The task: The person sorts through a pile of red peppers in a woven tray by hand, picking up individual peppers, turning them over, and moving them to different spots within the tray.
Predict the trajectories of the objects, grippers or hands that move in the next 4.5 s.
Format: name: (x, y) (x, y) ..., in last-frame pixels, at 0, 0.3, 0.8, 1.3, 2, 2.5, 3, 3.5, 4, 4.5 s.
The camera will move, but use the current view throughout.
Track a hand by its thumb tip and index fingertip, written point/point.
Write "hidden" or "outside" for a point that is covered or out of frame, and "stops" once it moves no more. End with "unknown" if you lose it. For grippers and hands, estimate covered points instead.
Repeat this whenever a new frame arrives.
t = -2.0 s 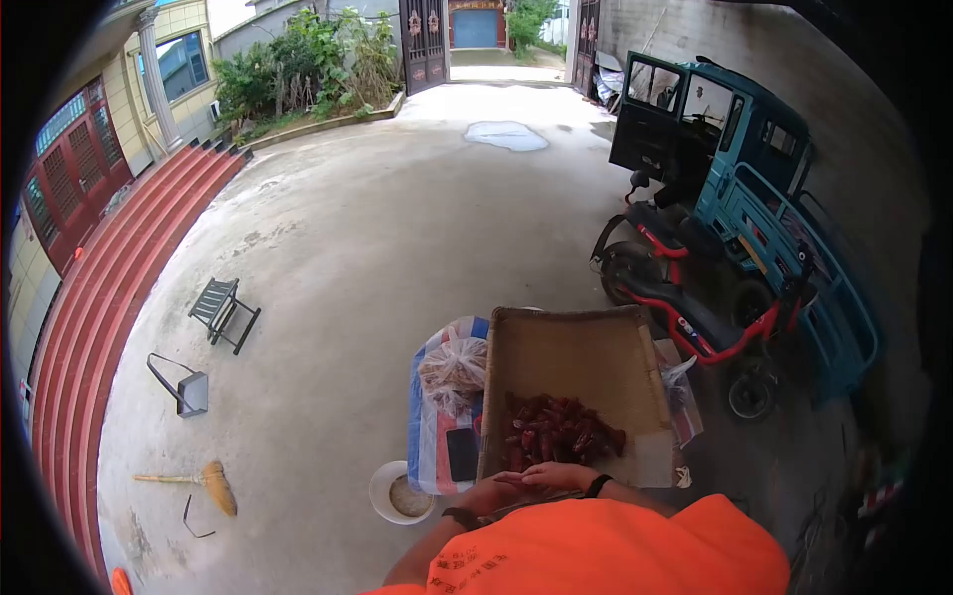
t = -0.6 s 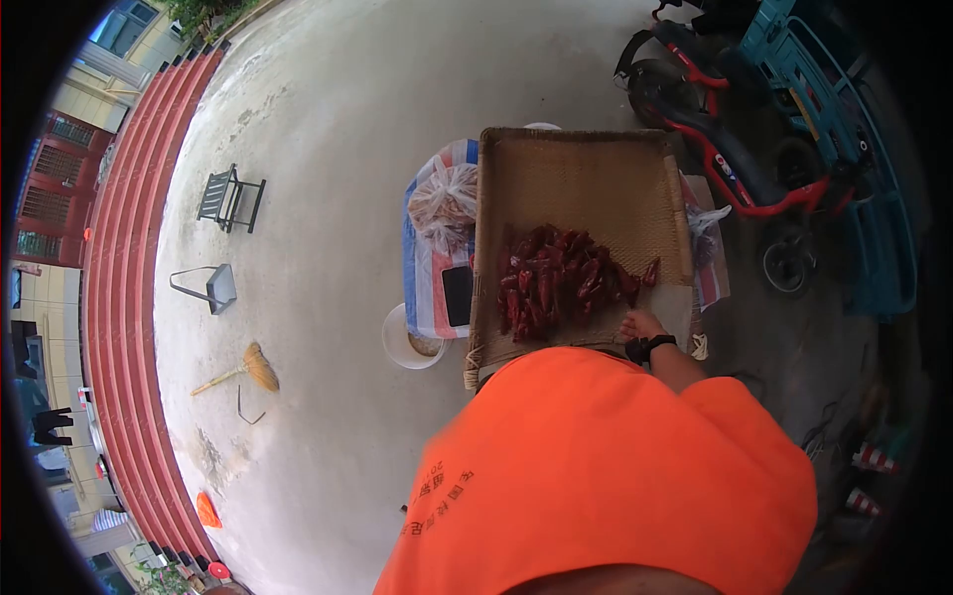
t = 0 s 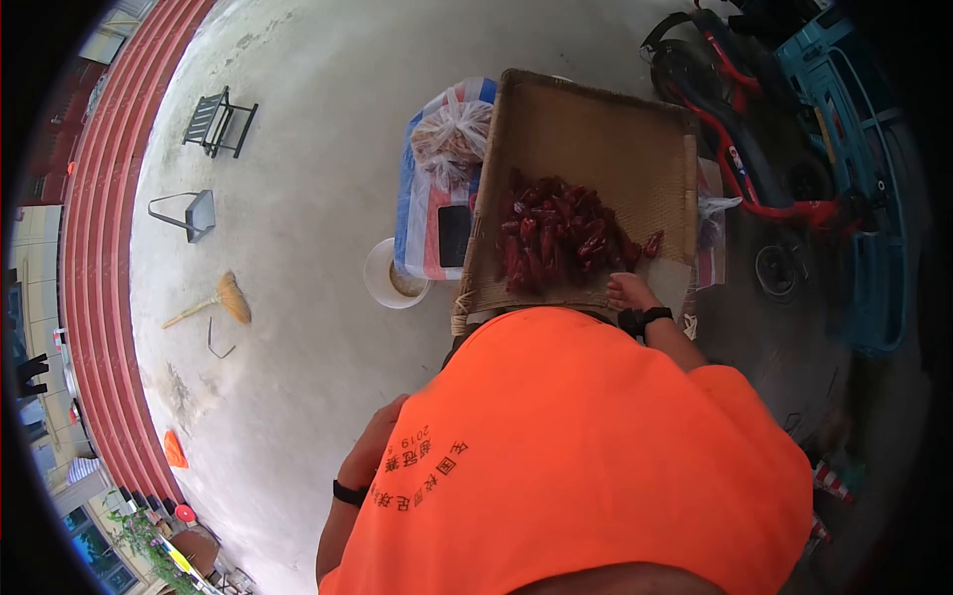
dried red pepper: hidden hidden hidden hidden hidden hidden hidden hidden (562, 249) (529, 267)
left hand: (426, 410)/(427, 398) (429, 324)/(434, 312) (495, 239)/(505, 234) (512, 256)/(521, 257) (510, 262)/(518, 262) (499, 259)/(508, 259) (478, 265)/(486, 265) (482, 270)/(490, 271) (483, 271)/(491, 271) (516, 269)/(520, 265)
right hand: (615, 274)/(613, 277) (596, 259)/(596, 261) (583, 246)/(582, 243) (596, 251)/(596, 246) (583, 255)/(583, 253) (594, 261)/(591, 259) (575, 265)/(573, 258) (571, 268)/(571, 261) (568, 242)/(568, 241) (542, 256)/(534, 257)

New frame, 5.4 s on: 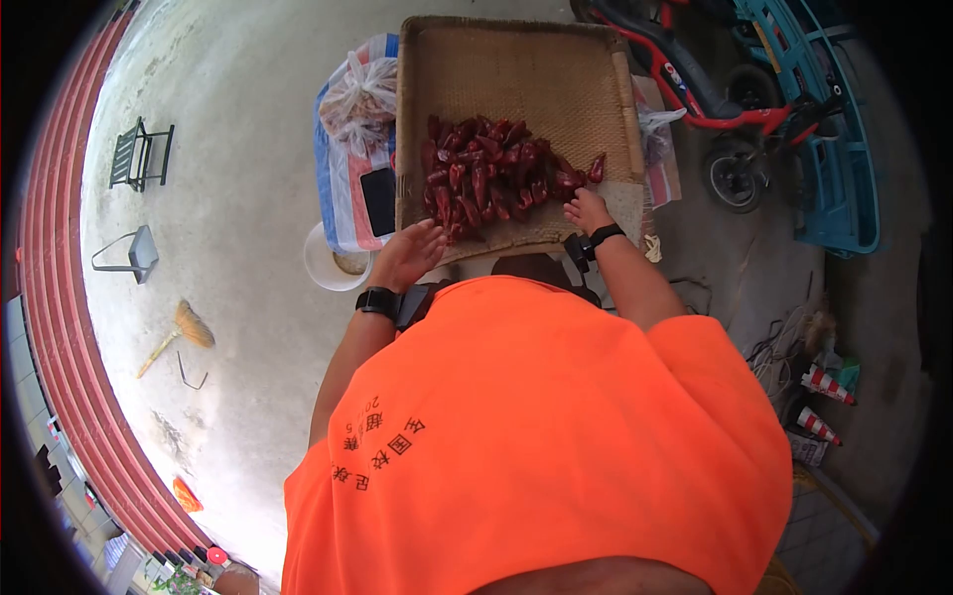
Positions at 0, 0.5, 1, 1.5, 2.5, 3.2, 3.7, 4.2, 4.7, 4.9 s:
dried red pepper: hidden hidden hidden (486, 205) (461, 216) hidden hidden hidden hidden hidden
dried red pepper: hidden hidden hidden hidden hidden hidden hidden (465, 195) (448, 216) (459, 229)
left hand: (425, 226)/(432, 222) (408, 240)/(416, 239) (411, 234)/(420, 232) (411, 230)/(418, 228) (444, 220)/(449, 206) (418, 230)/(426, 228) (422, 228)/(430, 228) (449, 199)/(465, 202) (431, 203)/(437, 188) (438, 217)/(449, 212)
right hand: (577, 188)/(575, 192) (530, 194)/(528, 190) (531, 189)/(524, 188) (497, 205)/(493, 199) (473, 209)/(468, 204) (545, 169)/(545, 167) (542, 161)/(538, 159) (499, 182)/(482, 185) (465, 216)/(458, 214) (482, 224)/(477, 220)

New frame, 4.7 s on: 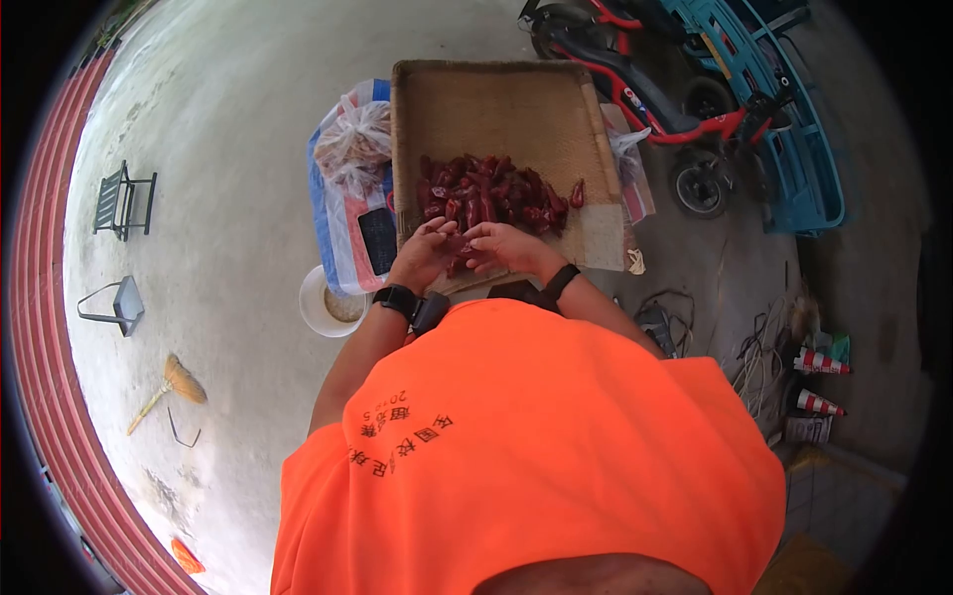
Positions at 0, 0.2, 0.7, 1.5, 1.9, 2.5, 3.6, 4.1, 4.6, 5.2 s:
dried red pepper: hidden hidden (521, 211) (451, 264) (471, 258) hidden hidden hidden hidden hidden
left hand: (442, 231)/(444, 218) (450, 244)/(456, 241) (439, 248)/(449, 247) (446, 252)/(455, 253) (461, 263)/(465, 252) (436, 265)/(442, 263) (424, 271)/(430, 270) (418, 278)/(425, 277) (424, 274)/(430, 272) (420, 283)/(425, 282)
right hand: (475, 241)/(468, 240) (489, 249)/(483, 246) (528, 220)/(527, 212) (469, 264)/(464, 268) (479, 254)/(474, 254) (523, 230)/(520, 234) (537, 214)/(538, 203) (505, 262)/(506, 259) (547, 220)/(552, 211) (491, 236)/(488, 232)

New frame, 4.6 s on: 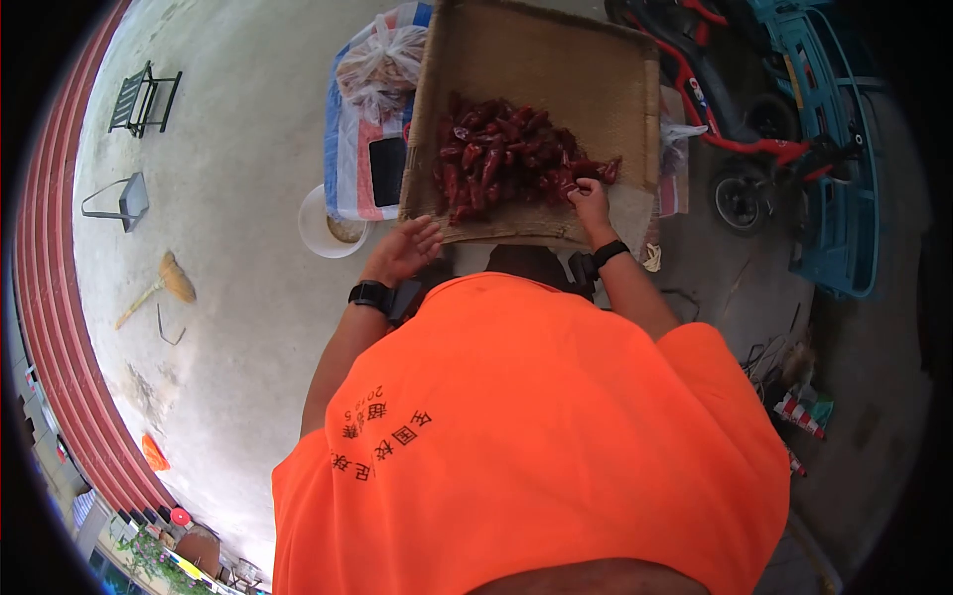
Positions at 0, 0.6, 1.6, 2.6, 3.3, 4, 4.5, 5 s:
dried red pepper: hidden hidden (522, 192) (496, 200) (519, 205) hidden hidden hidden
left hand: (420, 220)/(429, 218) (414, 230)/(420, 228) (429, 171)/(439, 170) (466, 204)/(473, 209) (475, 206)/(479, 200) (466, 208)/(469, 207) (461, 207)/(465, 207) (456, 211)/(461, 211)
right hand: (570, 191)/(578, 183) (506, 192)/(504, 186) (526, 203)/(530, 182) (509, 213)/(512, 201) (539, 211)/(540, 197) (532, 131)/(545, 127) (524, 141)/(540, 121) (524, 135)/(522, 116)

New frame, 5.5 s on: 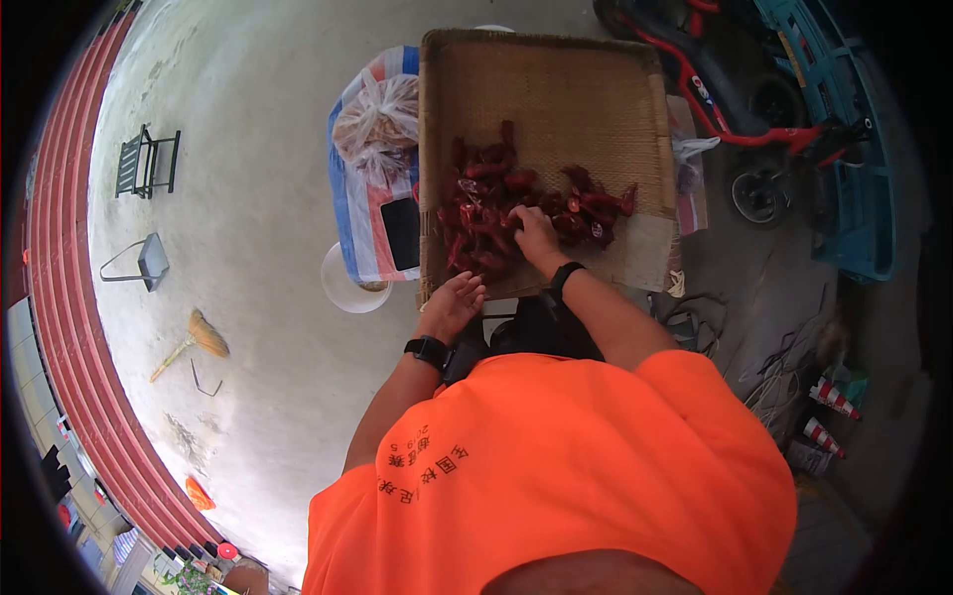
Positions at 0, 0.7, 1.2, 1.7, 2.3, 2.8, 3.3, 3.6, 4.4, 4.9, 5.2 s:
dried red pepper: (509, 222) (482, 282) (588, 222) hidden hidden hidden hidden hidden hidden hidden hidden
dried red pepper: hidden hidden hidden (476, 204) (488, 267) (572, 237) hidden hidden hidden hidden hidden
dried red pepper: hidden hidden hidden hidden hidden hidden hidden (511, 177) (478, 273) (564, 230) hidden
left hand: (464, 279)/(470, 273) (478, 279)/(485, 274) (461, 265)/(469, 261) (443, 265)/(451, 260) (476, 270)/(480, 263) (458, 261)/(464, 256) (447, 268)/(453, 262) (441, 267)/(449, 263) (478, 278)/(477, 272) (466, 268)/(474, 264) (459, 270)/(467, 268)
right hand: (517, 229)/(518, 216) (494, 293)/(491, 277) (580, 230)/(589, 214) (485, 209)/(486, 195) (497, 262)/(494, 255) (577, 232)/(580, 227) (516, 191)/(512, 174) (517, 177)/(515, 167) (502, 277)/(497, 271) (577, 238)/(580, 228) (551, 221)/(556, 208)

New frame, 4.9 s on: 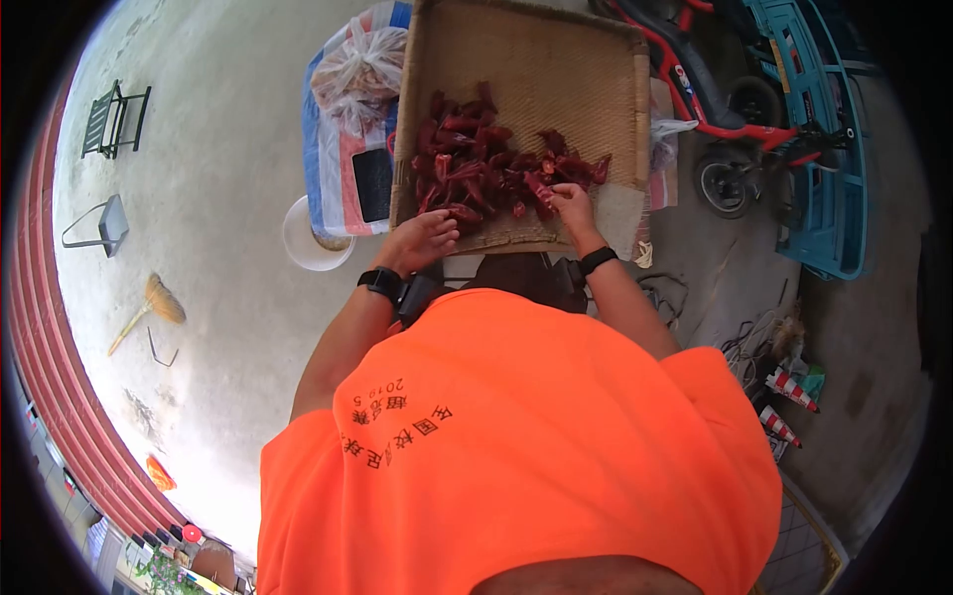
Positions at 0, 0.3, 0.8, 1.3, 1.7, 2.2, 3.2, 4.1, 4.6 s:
orange-red dried pepper: hidden hidden hidden hidden (489, 158) (474, 178) (538, 211) (558, 183) (558, 183)
left hand: (440, 216)/(448, 214) (433, 218)/(440, 218) (424, 225)/(431, 225) (419, 220)/(427, 219) (411, 226)/(420, 222) (424, 224)/(433, 220) (436, 230)/(445, 212) (420, 227)/(426, 222) (401, 238)/(407, 232)
right hand: (552, 197)/(555, 189) (527, 179)/(532, 167) (504, 173)/(507, 171) (514, 166)/(513, 163) (482, 164)/(483, 157) (489, 171)/(488, 163) (546, 200)/(537, 199) (553, 208)/(547, 208) (497, 214)/(499, 202)

